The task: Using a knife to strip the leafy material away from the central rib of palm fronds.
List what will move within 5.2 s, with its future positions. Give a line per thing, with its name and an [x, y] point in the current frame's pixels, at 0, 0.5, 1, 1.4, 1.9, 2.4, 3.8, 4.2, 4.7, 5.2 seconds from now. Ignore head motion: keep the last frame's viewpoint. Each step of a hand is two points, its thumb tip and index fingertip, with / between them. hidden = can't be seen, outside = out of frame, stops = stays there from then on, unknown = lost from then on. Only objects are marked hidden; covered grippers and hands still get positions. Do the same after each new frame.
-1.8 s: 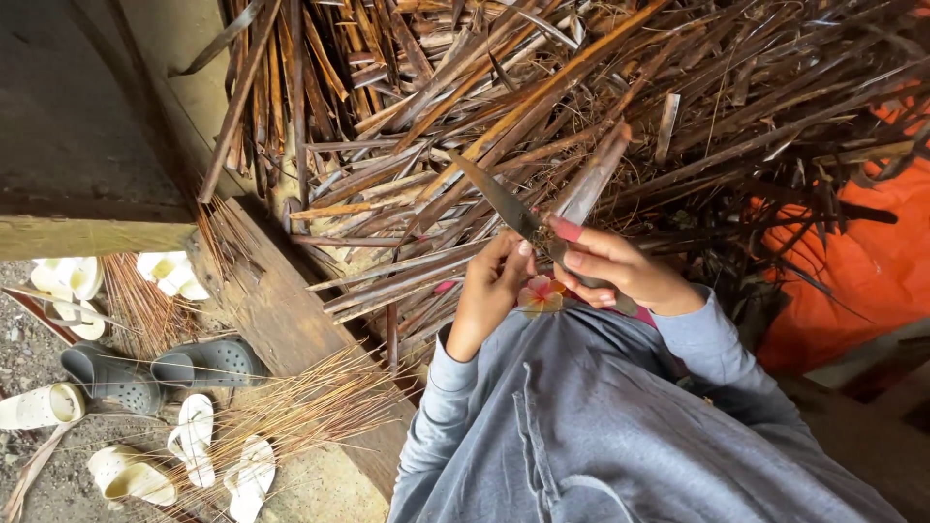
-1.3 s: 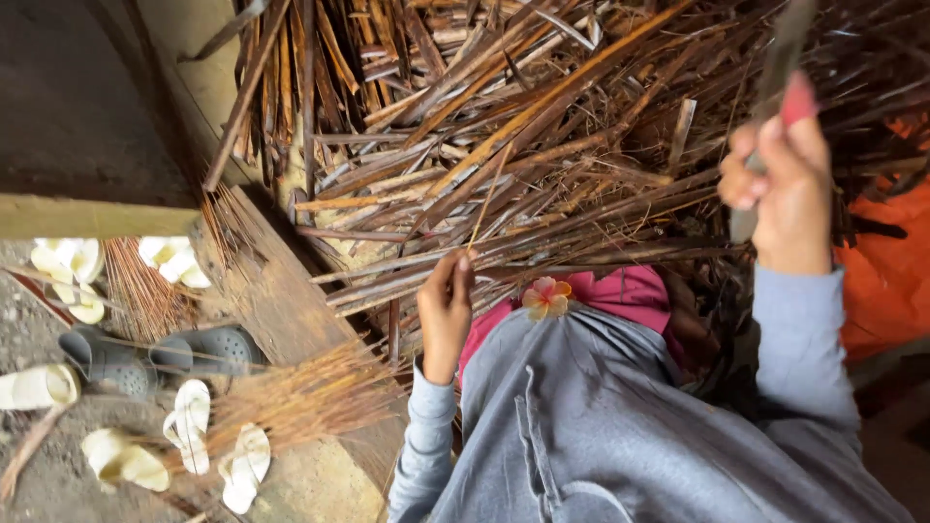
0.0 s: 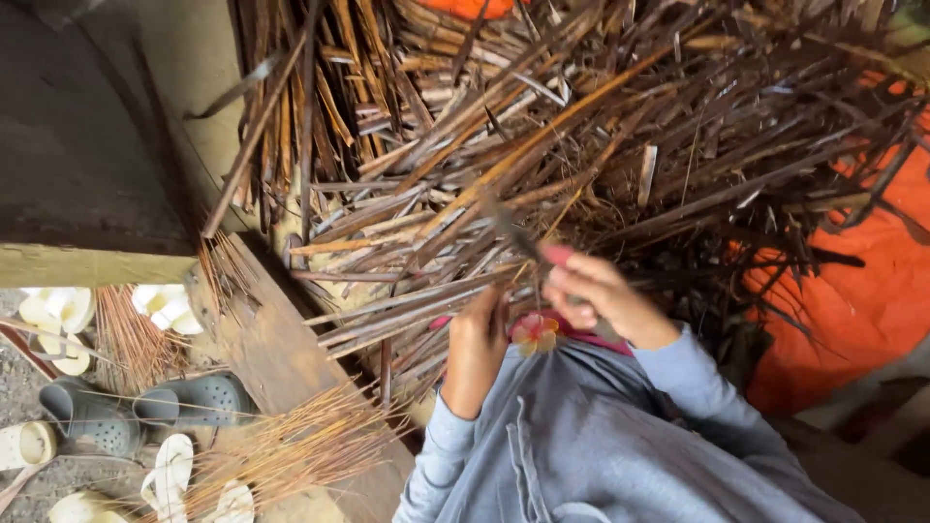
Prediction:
long metal knife: [532, 254] [692, 181] [669, 186] [637, 172] [653, 174] [645, 180] [527, 276] [570, 207] [647, 161] [675, 172]
dried palm leaflet with thin rib: [516, 273] [253, 437] [287, 425] hidden hidden hidden hidden hidden hidden hidden
dried palm leaflet with thin rib: hidden hidden hidden hidden outside [332, 26] [649, 133] [631, 117] [632, 171] [626, 195]
left hand: [507, 297]/[511, 298] [267, 431]/[279, 433] [327, 409]/[330, 401] [356, 217]/[356, 211] [396, 115]/[361, 100] [376, 154]/[380, 151] [509, 307]/[511, 300] [499, 308]/[504, 303] [417, 323]/[426, 317] [289, 385]/[291, 377]
right hand: [557, 275]/[539, 253] [700, 193]/[683, 170] [676, 182]/[662, 166] [636, 192]/[636, 173] [647, 183]/[653, 165] [644, 202]/[647, 170] [552, 294]/[532, 282] [582, 220]/[571, 215] [650, 177]/[645, 164] [677, 194]/[677, 190]

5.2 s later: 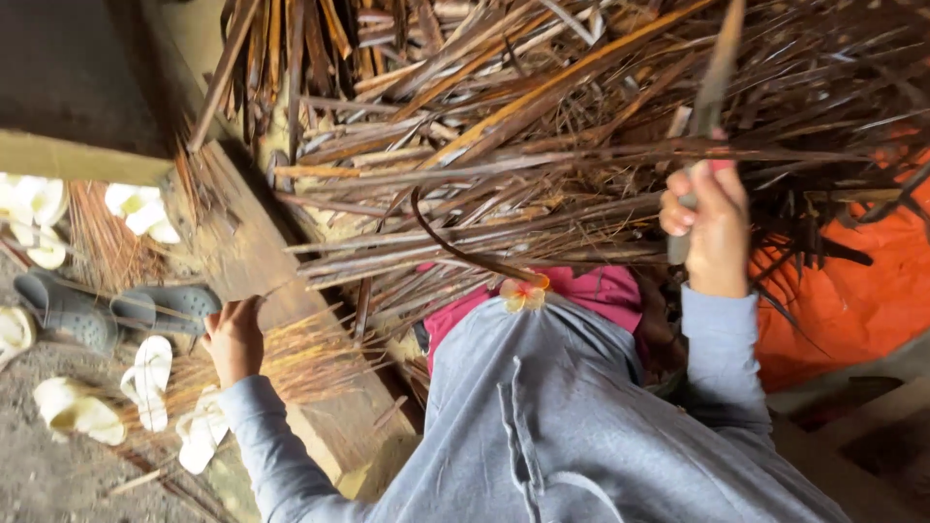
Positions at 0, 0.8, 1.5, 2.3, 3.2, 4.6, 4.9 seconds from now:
long metal knife: [700, 134] [520, 197] [458, 253] [604, 154] [574, 165] [579, 130] [566, 145]
dried palm leaflet with thin rib: [639, 154] [533, 168] [540, 159] [587, 148] [567, 161] [535, 165] [539, 166]
left hand: [257, 306]/[261, 298] [237, 283]/[238, 260] [442, 268]/[438, 291] [404, 271]/[404, 263] [407, 272]/[407, 288] [335, 288]/[343, 283] [371, 273]/[368, 269]
right hand: [697, 160]/[698, 156] [540, 250]/[537, 202] [488, 282]/[469, 233] [613, 189]/[613, 137] [589, 209]/[576, 159] [593, 186]/[592, 138] [582, 197]/[574, 150]

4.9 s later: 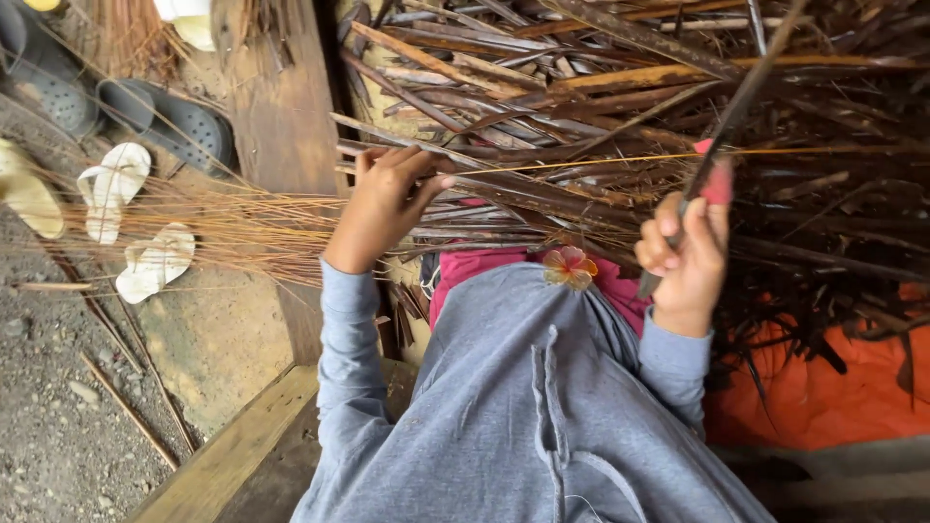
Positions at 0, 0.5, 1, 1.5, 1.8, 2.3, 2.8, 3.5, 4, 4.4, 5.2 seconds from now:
long metal knife: [715, 145] [588, 191] [571, 191] [704, 174] [627, 177] [716, 169] [755, 176] [605, 184] [821, 184] outside [645, 190]
dried palm leaflet with thin rib: [690, 154] [687, 167] [675, 184] [678, 178] [679, 172] [678, 179] [694, 174] [717, 171] [711, 189] [425, 151] [553, 226]
left hand: [454, 182]/[449, 176] [522, 191]/[512, 205] [520, 203]/[514, 212] [485, 203]/[485, 207] [490, 204]/[478, 218] [442, 198]/[446, 215] [460, 188]/[464, 191] [543, 196]/[541, 203] [430, 181]/[446, 175] [285, 111]/[296, 111] [548, 219]/[563, 212]
right hand: [702, 205]/[718, 154] [591, 238]/[603, 183] [586, 242]/[586, 191] [698, 225]/[703, 164] [632, 234]/[637, 178] [707, 226]/[721, 171] [752, 220]/[771, 166] [620, 242]/[624, 186] [800, 231]/[811, 182] [872, 267]/[891, 231] [651, 232]/[641, 182]

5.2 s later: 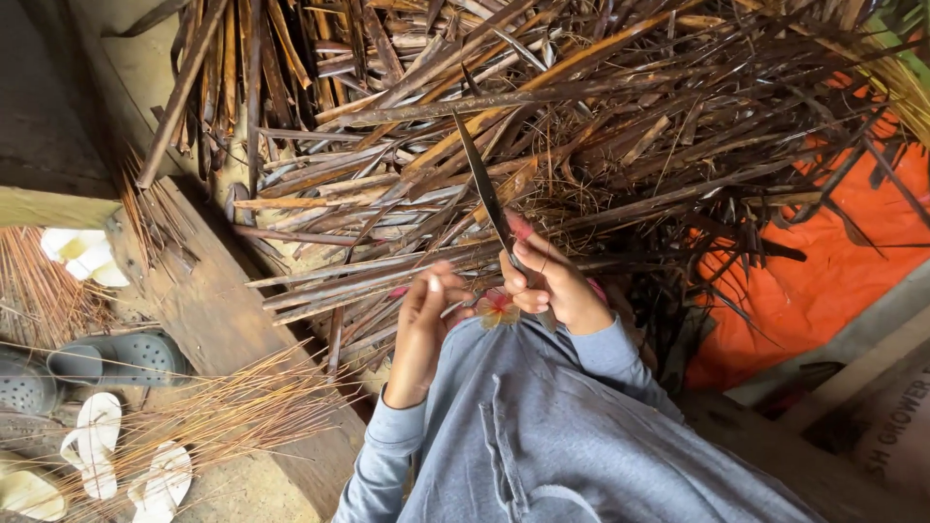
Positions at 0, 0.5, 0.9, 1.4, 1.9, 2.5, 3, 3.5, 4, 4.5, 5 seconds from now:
long metal knife: [497, 218] [505, 206] [466, 256] [569, 154] [476, 260] [530, 218] [461, 249] [690, 96] [643, 127] [589, 157] [578, 166]
dried palm leaflet with thin rib: [443, 283] [462, 241] [471, 255] [464, 276] [477, 268] [445, 268] [463, 245] [303, 306] [222, 401] hidden hidden
left hand: [433, 281]/[448, 267] [460, 261]/[459, 252] [460, 268]/[472, 274] [455, 292]/[467, 305] [471, 266]/[480, 279] [441, 274]/[453, 288] [451, 263]/[461, 270] [305, 320]/[316, 299] [257, 370]/[256, 354] [308, 106]/[303, 106] [296, 82]/[292, 91]
right hand: [517, 249]/[495, 212] [527, 243]/[506, 204] [499, 293]/[479, 242] [567, 199]/[569, 131] [504, 289]/[480, 243] [548, 247]/[533, 199] [496, 271]/[469, 234] [677, 119]/[692, 78] [643, 150]/[645, 123] [586, 179]/[596, 151] [575, 184]/[582, 158]

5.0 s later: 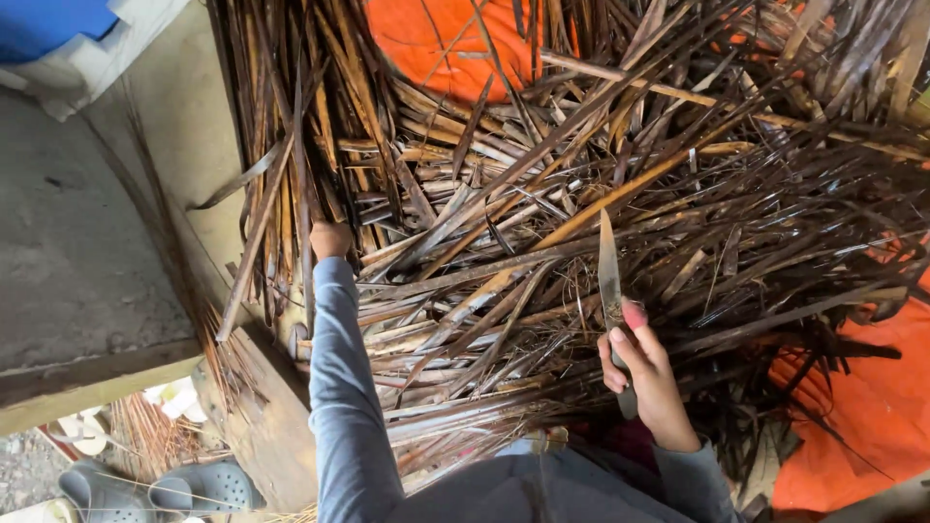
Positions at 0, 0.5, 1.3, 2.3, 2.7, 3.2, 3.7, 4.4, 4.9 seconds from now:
long metal knife: [615, 312] [560, 338] [568, 414] [525, 405] [541, 410] [499, 407] [490, 395] [644, 245] [809, 247]
dried palm leaflet with thin rib: [302, 123] [327, 193] [437, 269] [564, 318] [600, 329] [508, 273] [582, 254] [608, 271] [613, 319]
left hand: [341, 222]/[338, 229] [389, 329]/[394, 317] [437, 442]/[429, 400] [506, 422]/[512, 434] [524, 449]/[540, 437] [508, 446]/[520, 446] [474, 450]/[477, 426] [404, 452]/[408, 447] [284, 448]/[294, 442]
right hand: [614, 336]/[619, 300] [565, 365]/[561, 322] [583, 433]/[574, 369] [551, 417]/[573, 441] [564, 420]/[536, 420] [534, 426]/[516, 397] [521, 420]/[498, 394] [648, 267]/[641, 230] [818, 218]/[822, 229]

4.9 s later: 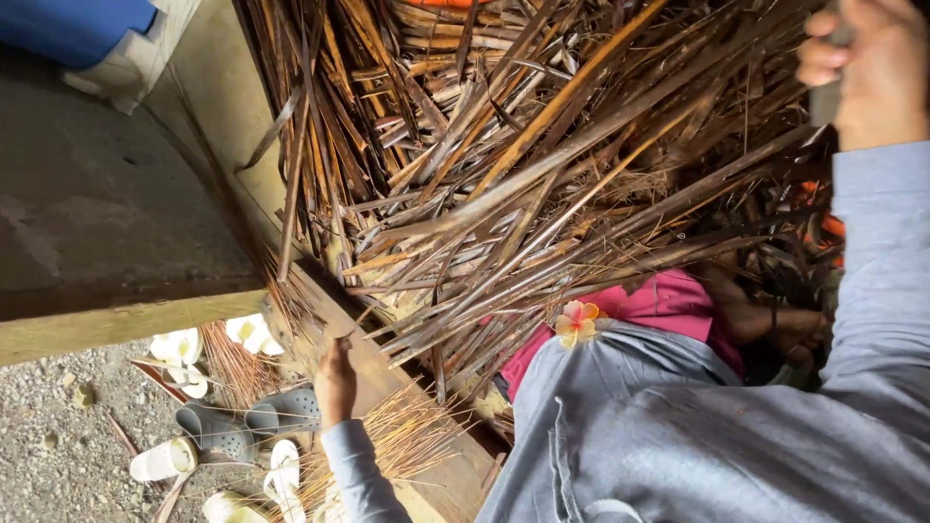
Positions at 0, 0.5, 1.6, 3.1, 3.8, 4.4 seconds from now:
long metal knife: [834, 29] hidden [545, 192] [587, 197] [598, 185] [542, 269]
dried palm leaflet with thin rib: [625, 163] [568, 156] [537, 171] [573, 194] [593, 174] [610, 181]
left hand: [341, 349]/[349, 344] [357, 310]/[354, 296] [459, 313]/[478, 340] [449, 331]/[452, 343] [433, 336]/[437, 320] [520, 279]/[526, 280]

